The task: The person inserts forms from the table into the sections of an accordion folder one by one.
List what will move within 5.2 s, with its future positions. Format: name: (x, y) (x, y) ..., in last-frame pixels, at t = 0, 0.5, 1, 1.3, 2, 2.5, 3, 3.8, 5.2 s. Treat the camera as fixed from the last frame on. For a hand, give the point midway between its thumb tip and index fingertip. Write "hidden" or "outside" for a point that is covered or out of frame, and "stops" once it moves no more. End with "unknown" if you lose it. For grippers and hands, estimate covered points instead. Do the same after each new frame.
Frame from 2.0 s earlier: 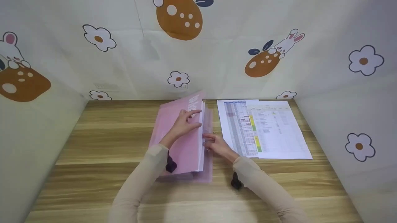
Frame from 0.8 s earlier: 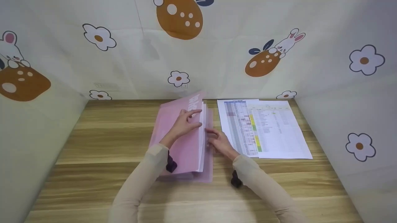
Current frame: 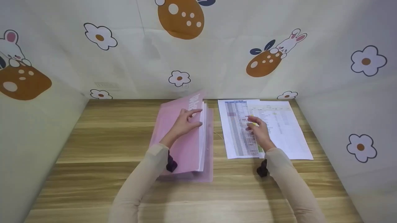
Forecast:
white form with yellow and green edge stripe: (280, 129) (280, 129) (280, 129) (279, 129) (279, 129) (277, 129) (275, 130) (272, 126) (248, 122)
right hand: (246, 122) (270, 123) (289, 130) (296, 133) (298, 138) (298, 138) (291, 140) (291, 134) (265, 134)

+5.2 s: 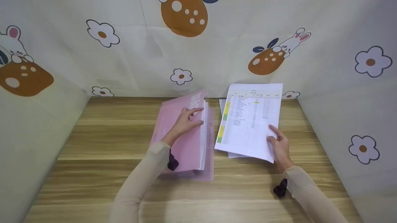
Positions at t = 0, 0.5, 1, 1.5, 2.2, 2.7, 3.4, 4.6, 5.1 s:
white form with yellow and green edge stripe: (250, 121) (246, 122) (246, 124) (239, 125) (227, 131) (225, 133) (221, 134) (215, 134) (214, 136)
right hand: (267, 134) (262, 135) (261, 137) (254, 139) (245, 141) (244, 142) (240, 140) (231, 142) (223, 142)

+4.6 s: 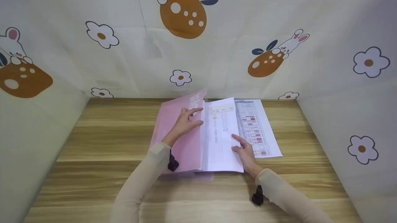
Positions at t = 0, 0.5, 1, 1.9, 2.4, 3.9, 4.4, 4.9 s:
white form with yellow and green edge stripe: (214, 136) (213, 137) (213, 138) (212, 138) (212, 138) (208, 137) stops
right hand: (230, 143) (222, 144) (214, 145) (215, 147) (213, 152) (208, 149) (206, 152) (204, 150)

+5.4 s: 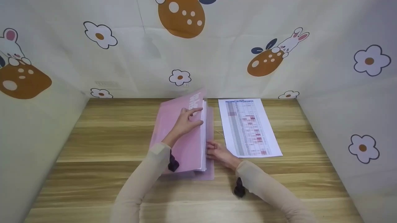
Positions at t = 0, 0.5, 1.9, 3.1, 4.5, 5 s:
right hand: (204, 149) (205, 146) (241, 125) (269, 129) (262, 132) (261, 132)

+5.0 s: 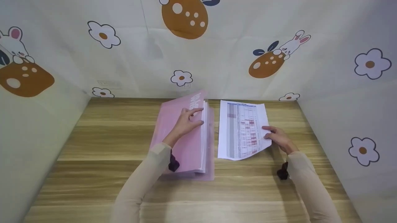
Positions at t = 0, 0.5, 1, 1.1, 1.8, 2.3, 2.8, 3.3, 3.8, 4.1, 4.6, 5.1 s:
white form with grey and red table: (245, 129) (246, 124) (248, 124) (247, 126) (246, 130) (244, 130) (242, 132) (240, 134) (248, 133) (244, 136) stops
right hand: (261, 134) (263, 130) (267, 132) (267, 134) (265, 141) (263, 140) (261, 143) (259, 145) (268, 142) (264, 145) (263, 149) (264, 149)

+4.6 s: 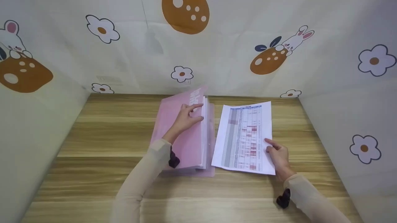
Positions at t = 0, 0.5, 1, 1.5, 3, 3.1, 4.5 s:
white form with grey and red table: (245, 138) (244, 135) (240, 136) (231, 136) (217, 132) (216, 132) (213, 133)
right hand: (264, 146) (264, 146) (258, 148) (251, 146) (232, 140) (231, 140) (217, 135)

